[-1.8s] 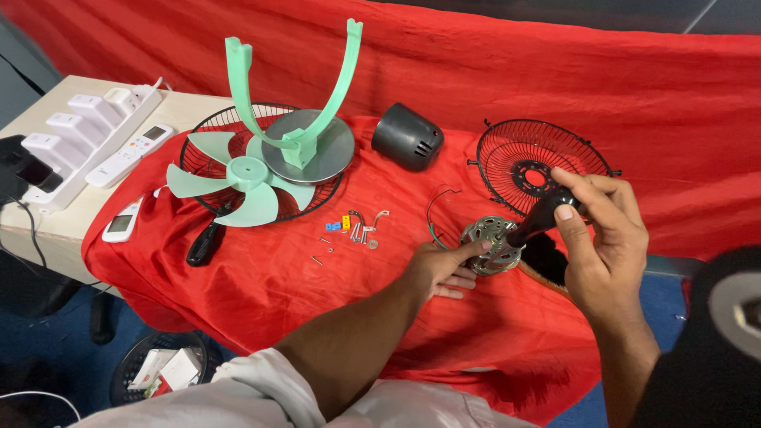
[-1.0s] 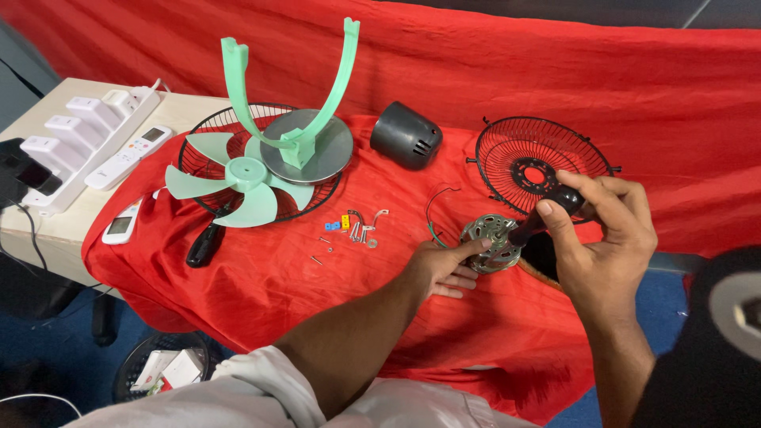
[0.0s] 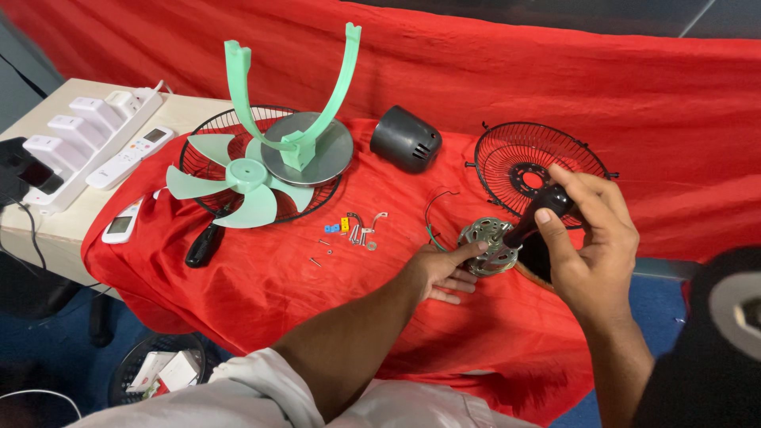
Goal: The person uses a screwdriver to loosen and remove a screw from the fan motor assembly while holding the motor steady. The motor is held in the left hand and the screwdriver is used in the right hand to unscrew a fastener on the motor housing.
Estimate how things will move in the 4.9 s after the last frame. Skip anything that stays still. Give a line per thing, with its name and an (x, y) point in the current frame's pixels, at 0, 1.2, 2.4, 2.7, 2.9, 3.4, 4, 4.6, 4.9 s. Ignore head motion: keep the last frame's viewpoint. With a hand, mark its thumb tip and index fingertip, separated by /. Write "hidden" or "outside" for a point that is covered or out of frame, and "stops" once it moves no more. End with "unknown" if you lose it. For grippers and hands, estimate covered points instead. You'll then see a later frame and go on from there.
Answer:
black-handled screwdriver: (528, 222) (528, 222) (525, 213) (519, 220) (515, 224) (512, 222) (510, 224) (517, 227) (514, 231)
right hand: (541, 213)/(554, 170) (532, 200)/(550, 177) (540, 200)/(545, 155) (530, 207)/(535, 169) (521, 207)/(532, 179) (522, 214)/(524, 176) (513, 220)/(517, 191) (529, 216)/(519, 185) (516, 214)/(519, 197)

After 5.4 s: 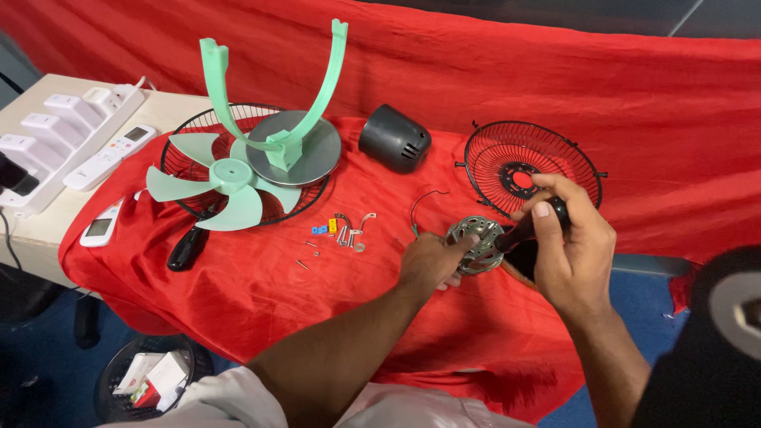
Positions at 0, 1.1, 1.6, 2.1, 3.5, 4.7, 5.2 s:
black-handled screwdriver: (521, 231) (495, 234) (510, 242) (507, 258) (515, 244) (536, 248) (569, 300)
left hand: (477, 237)/(460, 262) (473, 238)/(470, 242) (472, 239)/(468, 246) (472, 249)/(468, 254) (472, 253)/(485, 245) (470, 259)/(476, 234) (479, 259)/(470, 222)
right hand: (539, 201)/(536, 176) (492, 223)/(503, 200) (518, 223)/(535, 208) (518, 252)/(496, 265) (533, 214)/(517, 229) (606, 211)/(571, 226) (604, 266)/(610, 278)

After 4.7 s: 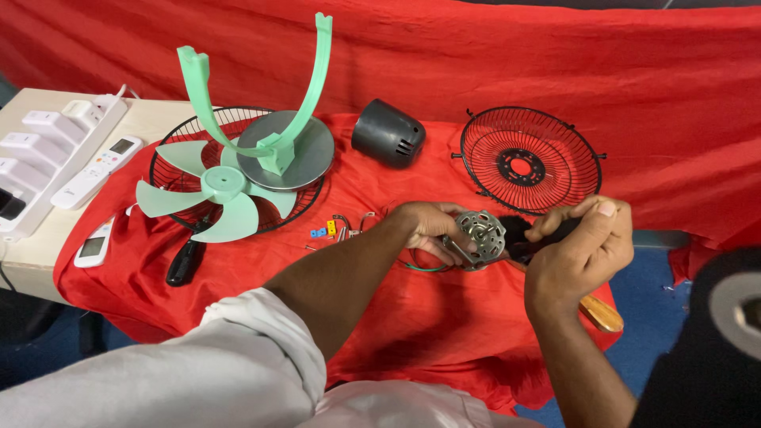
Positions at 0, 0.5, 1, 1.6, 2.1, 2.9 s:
metal fan motor with wires: (477, 239) (480, 235) (474, 228) (472, 224) (472, 235) (461, 229)
black-handled screwdriver: (537, 243) (574, 294) (594, 306) (550, 275) (483, 194) (363, 180)
left hand: (470, 252)/(475, 224) (480, 252)/(469, 212) (481, 231)/(463, 226) (462, 214)/(450, 186) (466, 212)/(468, 217) (369, 225)/(366, 199)
right hand: (610, 201)/(573, 218) (609, 258)/(616, 270) (574, 294)/(579, 298) (523, 249)/(548, 229) (518, 169)/(531, 142) (447, 257)/(471, 216)

